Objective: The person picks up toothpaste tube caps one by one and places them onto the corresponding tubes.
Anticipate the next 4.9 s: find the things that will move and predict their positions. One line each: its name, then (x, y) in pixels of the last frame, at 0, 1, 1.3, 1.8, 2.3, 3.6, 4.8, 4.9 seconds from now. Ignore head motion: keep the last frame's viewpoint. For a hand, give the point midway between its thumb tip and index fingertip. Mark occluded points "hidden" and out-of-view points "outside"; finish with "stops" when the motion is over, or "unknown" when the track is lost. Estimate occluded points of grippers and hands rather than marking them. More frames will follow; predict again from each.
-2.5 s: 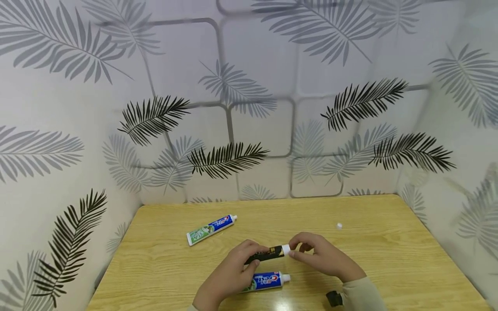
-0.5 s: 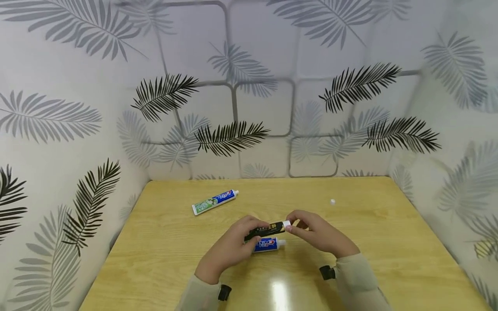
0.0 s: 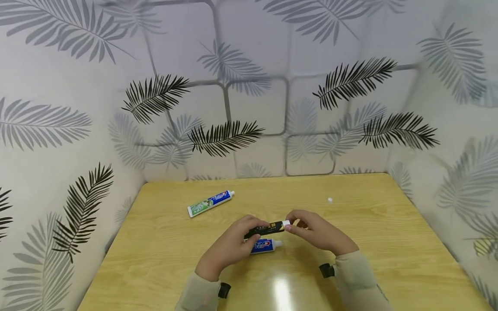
black toothpaste tube: (260, 230) (260, 226) (260, 227) (257, 228) (252, 234) stops
large white cap: (286, 225) (286, 220) (285, 222) (282, 224) (278, 234) stops
left hand: (265, 224) (266, 218) (265, 219) (263, 220) (259, 226) (250, 219) (230, 209) (228, 207)
right hand: (283, 220) (282, 215) (281, 216) (283, 216) (285, 216) (296, 210) (313, 202) (315, 200)

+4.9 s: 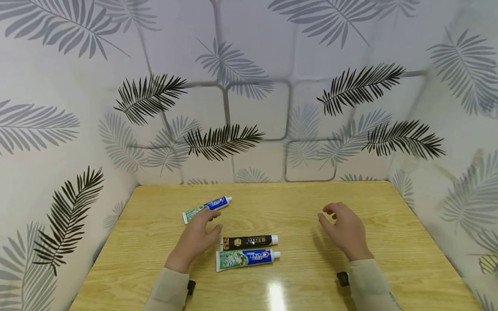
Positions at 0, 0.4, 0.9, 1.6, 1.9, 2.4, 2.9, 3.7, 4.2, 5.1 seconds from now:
blue and green toothpaste tube: (206, 208) (206, 208) (206, 208) (206, 209) (206, 209) (208, 208) (210, 208) (217, 213) (230, 215) (248, 229)
small white cap: (330, 209) (330, 209) (330, 209) (330, 209) (331, 209) (328, 211) (321, 212) (306, 214) (296, 216) (281, 219)
left hand: (226, 214) (217, 206) (215, 206) (213, 203) (215, 203) (219, 202) (217, 202) (224, 209) (236, 210) (255, 224)
right hand: (316, 208) (325, 199) (325, 200) (324, 202) (322, 204) (321, 208) (314, 209) (300, 211) (292, 212) (278, 216)

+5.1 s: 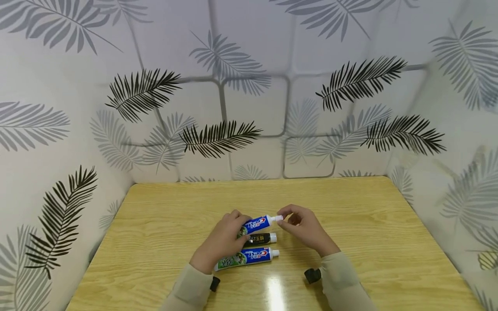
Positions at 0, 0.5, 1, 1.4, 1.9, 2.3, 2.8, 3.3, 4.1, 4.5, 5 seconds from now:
left hand: (253, 222) (255, 223) (257, 224) (258, 225) (259, 225) (261, 225) (263, 226) (262, 225) (259, 224) stops

